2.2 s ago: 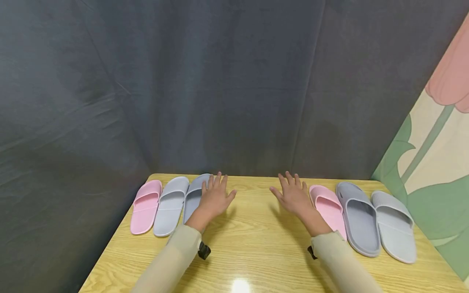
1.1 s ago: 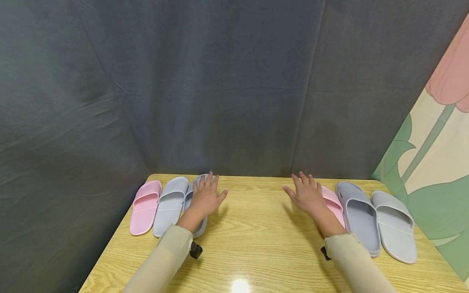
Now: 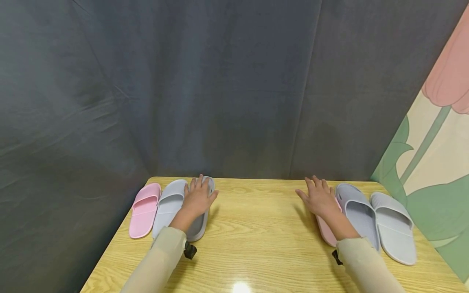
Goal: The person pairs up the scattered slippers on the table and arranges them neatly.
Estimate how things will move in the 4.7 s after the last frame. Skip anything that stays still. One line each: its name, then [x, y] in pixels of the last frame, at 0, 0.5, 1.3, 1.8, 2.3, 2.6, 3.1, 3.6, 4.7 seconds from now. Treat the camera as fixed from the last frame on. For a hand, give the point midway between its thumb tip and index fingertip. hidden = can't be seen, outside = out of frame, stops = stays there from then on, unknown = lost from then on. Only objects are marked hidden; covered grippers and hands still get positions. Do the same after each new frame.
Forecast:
right hand: [307, 184] [310, 184] [318, 186] [324, 188] [331, 188] [338, 188] [346, 190] [351, 192] [349, 195]

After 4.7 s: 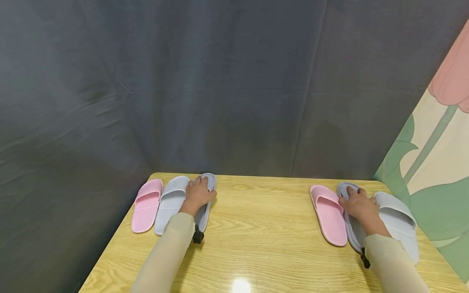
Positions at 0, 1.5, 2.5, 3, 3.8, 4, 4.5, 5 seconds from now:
purple-gray slipper: [201, 203] [203, 203] [205, 201] [208, 201] [211, 201] [212, 201] [215, 202] [220, 202]
purple-gray slipper: [360, 219] [359, 212] [351, 207] [342, 204] [332, 203] [329, 203] [323, 203] [316, 201]
left hand: [216, 183] [218, 181] [221, 178] [224, 178] [227, 179] [227, 178] [230, 179] [234, 179]
right hand: [351, 194] [350, 184] [341, 177] [334, 176] [325, 174] [322, 174] [317, 174] [310, 173]

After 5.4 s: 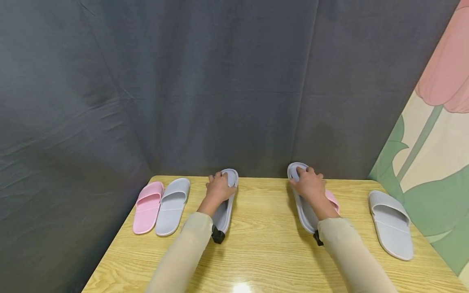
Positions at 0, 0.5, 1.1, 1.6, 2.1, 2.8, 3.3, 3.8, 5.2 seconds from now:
purple-gray slipper: [223, 203] [225, 203] [229, 202] [234, 202] [238, 202] [243, 204] [245, 205] stops
purple-gray slipper: [306, 199] [301, 200] [293, 200] [288, 201] [283, 202] [277, 203] [275, 206] stops
left hand: [237, 181] [239, 180] [242, 180] [247, 180] [249, 181] [253, 185] [255, 185] [254, 181] [255, 176]
right hand: [300, 173] [295, 174] [288, 175] [284, 177] [279, 178] [272, 181] [272, 183] [270, 182] [273, 178]

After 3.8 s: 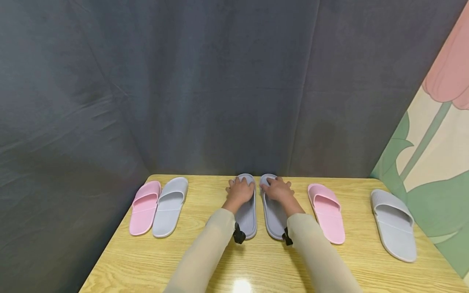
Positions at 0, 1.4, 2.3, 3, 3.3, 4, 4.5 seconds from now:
left hand: [254, 180] [254, 176] [240, 178] [233, 180] [229, 180] [221, 181] [216, 181]

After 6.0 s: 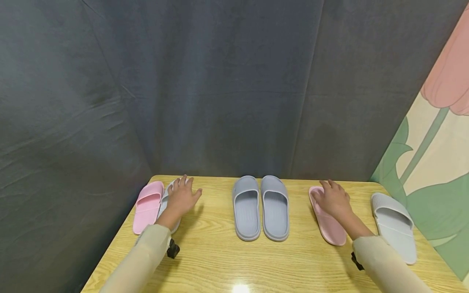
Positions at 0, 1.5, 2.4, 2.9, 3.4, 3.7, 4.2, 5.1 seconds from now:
right hand: [322, 187] [348, 192] [361, 195] [370, 196] [380, 199] stops

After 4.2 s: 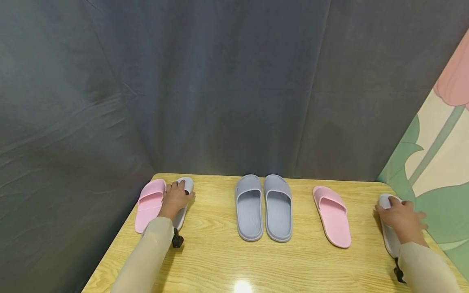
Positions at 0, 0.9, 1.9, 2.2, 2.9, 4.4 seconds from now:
light gray slipper: [175, 206] [177, 206] [177, 206] [177, 206] [182, 202] [186, 204]
light gray slipper: [402, 230] [402, 230] [402, 230] [402, 231] [392, 222] [366, 212]
right hand: [390, 200] [388, 201] [390, 201] [390, 198] [382, 190] [356, 183]

